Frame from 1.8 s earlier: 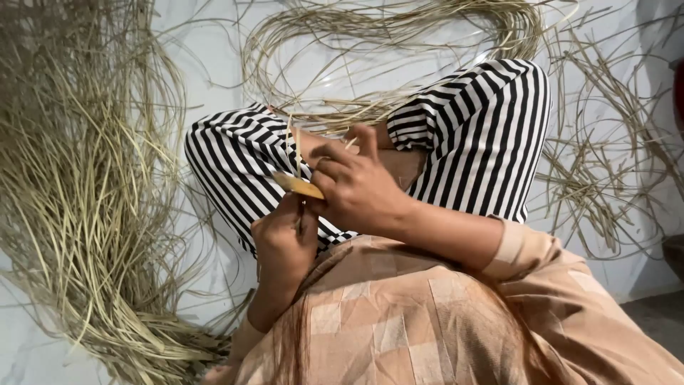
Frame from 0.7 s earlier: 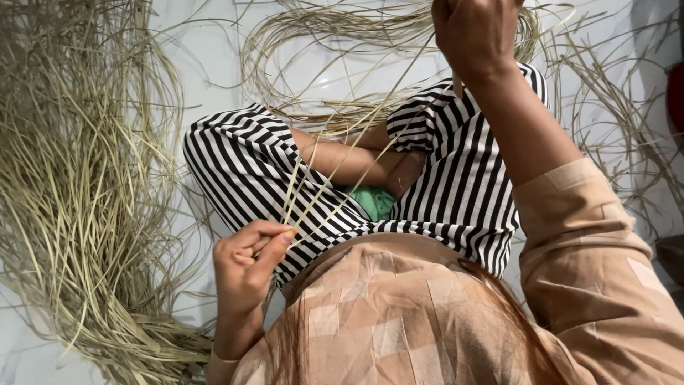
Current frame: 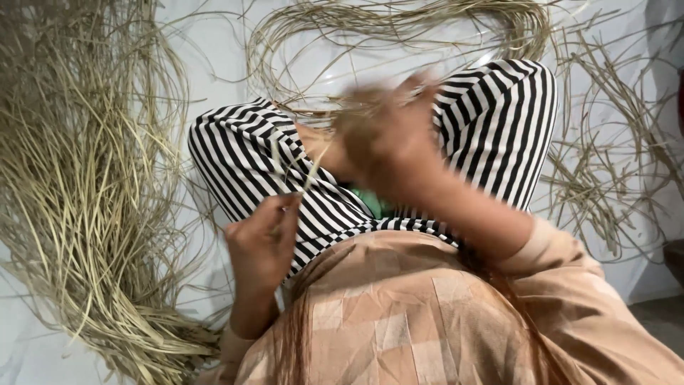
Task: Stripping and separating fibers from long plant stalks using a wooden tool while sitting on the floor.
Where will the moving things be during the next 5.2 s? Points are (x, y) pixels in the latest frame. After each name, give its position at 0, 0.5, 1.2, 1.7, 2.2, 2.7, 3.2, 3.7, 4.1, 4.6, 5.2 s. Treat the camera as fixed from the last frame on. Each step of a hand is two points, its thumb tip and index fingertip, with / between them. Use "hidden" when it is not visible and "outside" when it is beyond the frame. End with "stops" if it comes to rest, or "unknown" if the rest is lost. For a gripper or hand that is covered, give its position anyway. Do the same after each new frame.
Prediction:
flat wooden stick tool: (358, 123) (381, 101) (380, 116) (350, 176) (343, 176) (419, 112) (373, 150) (336, 198) (470, 109) (400, 132) (339, 169)
thin dried plant strands: (312, 176) (343, 174) (342, 179) (333, 186) (313, 178) (350, 179) (339, 178) (325, 168) (318, 170) (285, 151) (316, 157)
left hand: (294, 202)/(295, 203) (309, 217)/(318, 213) (311, 219)/(319, 214) (318, 213)/(326, 214) (318, 209)/(323, 206) (307, 217)/(313, 215) (311, 219)/(315, 215) (331, 207)/(337, 206) (257, 215)/(261, 211) (283, 191)/(283, 167) (345, 188)/(347, 201)
right hand: (364, 110)/(378, 101) (366, 96)/(378, 118) (351, 127)/(359, 96) (337, 166)/(349, 178) (338, 166)/(345, 171) (399, 104)/(407, 132) (355, 155)/(364, 169) (333, 186)/(334, 189) (460, 86)/(447, 107) (389, 123)/(398, 142) (334, 165)/(353, 166)

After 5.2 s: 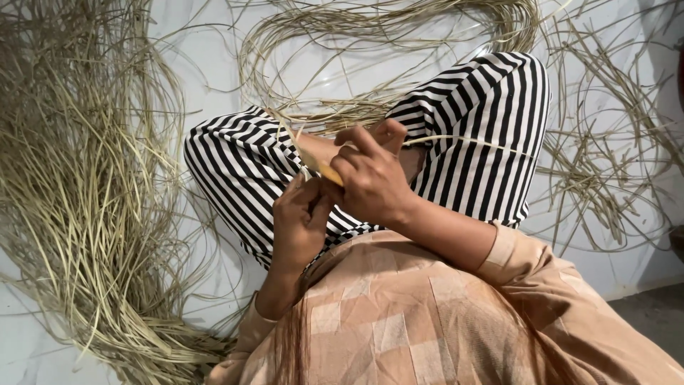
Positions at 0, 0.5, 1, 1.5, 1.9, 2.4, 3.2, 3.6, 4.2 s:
flat wooden stick tool: (325, 171) (414, 98) (352, 157) (425, 91) (529, 58) (354, 175) (553, 94) (385, 165) (498, 108)
thin dried plant strands: (301, 160) (317, 181) (309, 191) (312, 195) (267, 219) (315, 186) (341, 156) (332, 179) (336, 147)
left hand: (332, 189)/(335, 202) (313, 212)/(316, 215) (310, 215)/(320, 216) (263, 247)/(265, 239) (108, 286)/(108, 285) (335, 205)/(332, 201) (289, 173)/(278, 124) (343, 203)/(315, 135) (312, 197)/(311, 171)
right hand: (319, 167)/(338, 167) (390, 91)/(395, 89) (336, 155)/(354, 173) (418, 60)/(419, 96) (545, 9)/(524, 43) (340, 178)/(354, 190) (525, 78)/(508, 73) (347, 174)/(354, 172) (470, 91)/(454, 77)

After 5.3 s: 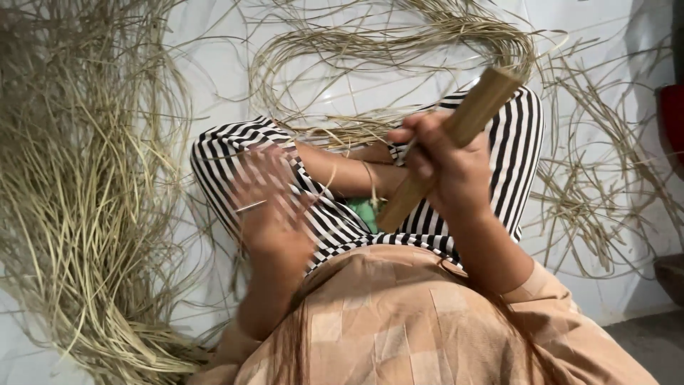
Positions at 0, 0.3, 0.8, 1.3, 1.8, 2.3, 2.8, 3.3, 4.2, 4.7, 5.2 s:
flat wooden stick tool: (449, 148) (440, 154) (369, 226) (399, 128) (353, 182) (491, 90) (373, 171) (585, 90) (382, 174) (494, 82) (552, 74)
thin dried plant strands: (347, 158) (378, 176) (333, 196) (349, 186) (332, 198) (334, 185) (339, 211) (158, 308) (346, 201) (338, 174) (175, 232)
left hand: (302, 193)/(279, 163) (366, 199)/(368, 188) (336, 194)/(335, 203) (313, 219)/(319, 219) (323, 207)/(324, 210) (271, 225)/(275, 218) (318, 217)/(324, 223) (89, 280)/(87, 279) (348, 207)/(350, 213) (284, 211)/(288, 212) (139, 202)/(143, 204)
right hand: (426, 124)/(417, 121) (423, 126)/(407, 125) (345, 190)/(334, 186) (387, 124)/(395, 151) (360, 170)/(363, 171) (455, 84)/(449, 107) (356, 162)/(364, 180) (571, 68)/(539, 78) (352, 177)/(362, 193) (464, 73)/(445, 102) (561, 42)/(539, 68)

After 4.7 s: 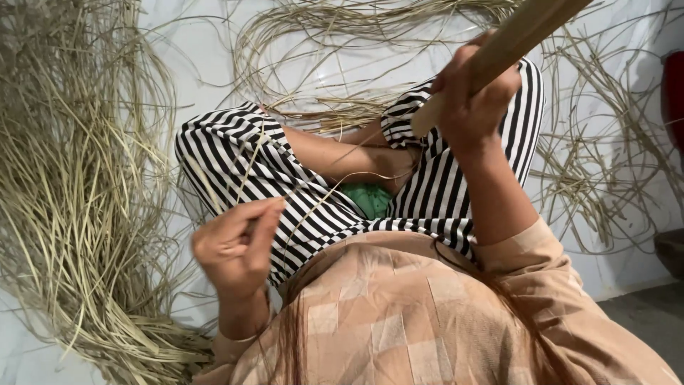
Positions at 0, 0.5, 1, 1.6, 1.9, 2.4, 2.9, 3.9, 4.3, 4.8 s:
flat wooden stick tool: (492, 62) (555, 51) (472, 89) (389, 135) (406, 124) (501, 69) (339, 180) (372, 130) (364, 156) (496, 51)
thin dried plant strands: (331, 166) (166, 231) (200, 225) (336, 183) (343, 179) (352, 141) (328, 193) (321, 193) (320, 204) (311, 194)
left hand: (275, 207)/(279, 208) (125, 202)/(129, 205) (327, 210)/(316, 191) (323, 201)/(324, 202) (317, 204)/(320, 201) (288, 192)/(290, 181) (328, 200)/(331, 207) (290, 225)/(291, 231) (296, 230)/(301, 239) (222, 254)/(227, 256)
right hand: (459, 53)/(441, 86) (564, 17)/(541, 46) (442, 107)/(425, 129) (352, 159)/(352, 172) (374, 139)/(370, 142) (456, 67)/(464, 60) (325, 173)/(332, 180) (354, 123)/(362, 115) (342, 155)/(354, 173) (470, 39)/(471, 50)

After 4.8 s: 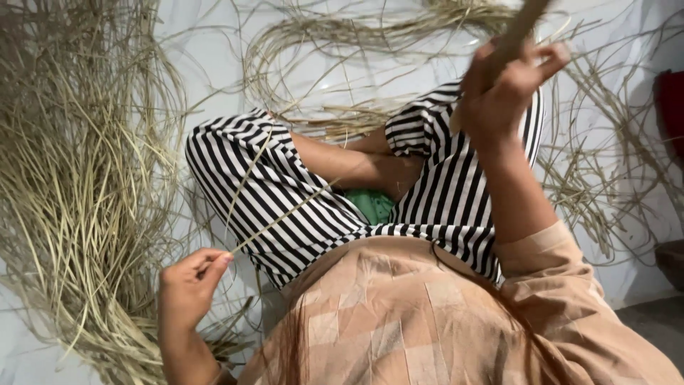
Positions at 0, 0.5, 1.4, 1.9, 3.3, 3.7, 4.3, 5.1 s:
flat wooden stick tool: (500, 59) (336, 126) (419, 103) (585, 40) (420, 164) (449, 148) (476, 98) (444, 132)
thin dried plant strands: (315, 196) (334, 167) (357, 168) (380, 154) (352, 186) (345, 174) (349, 183) (333, 200)
left hand: (226, 254)/(231, 255) (353, 191)/(339, 162) (322, 206)/(327, 214) (274, 214)/(281, 214) (327, 212)/(331, 223) (315, 204)/(321, 213) (294, 230)/(299, 236) (272, 246)/(280, 254)
right hand: (474, 47)/(476, 58) (332, 141)/(353, 155) (401, 91)/(403, 106) (611, 2)/(595, 13) (381, 141)/(403, 166) (434, 126)/(434, 139) (435, 94)/(424, 110) (410, 121)/(412, 119)

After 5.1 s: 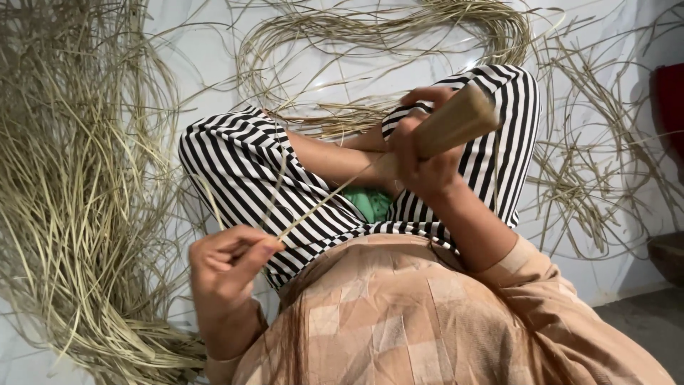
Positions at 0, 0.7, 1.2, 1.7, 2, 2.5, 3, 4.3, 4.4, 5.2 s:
flat wooden stick tool: (440, 130) (534, 82) (586, 81) (393, 204) (506, 119) (573, 80) (555, 77) (548, 79) (489, 83) (288, 151)
thin dried plant strands: (329, 199) (285, 213) (150, 265) (346, 212) (333, 192) (296, 192) (194, 226) (399, 135) (164, 191) (266, 184)
left hand: (268, 247)/(276, 254) (91, 328)/(77, 337) (98, 314)/(97, 345) (331, 224)/(333, 234) (254, 246)/(260, 245) (74, 304)/(72, 317) (131, 256)/(164, 265) outside/(1, 282) (92, 198)/(96, 201) (259, 203)/(243, 180)
right hand: (406, 120)/(409, 118) (501, 74)/(482, 92) (574, 57)/(537, 83) (349, 188)/(358, 200) (462, 113)/(432, 142) (563, 53)/(582, 48) (517, 72)/(503, 82) (572, 38)/(546, 53) (458, 81)/(445, 93) (294, 157)/(287, 150)

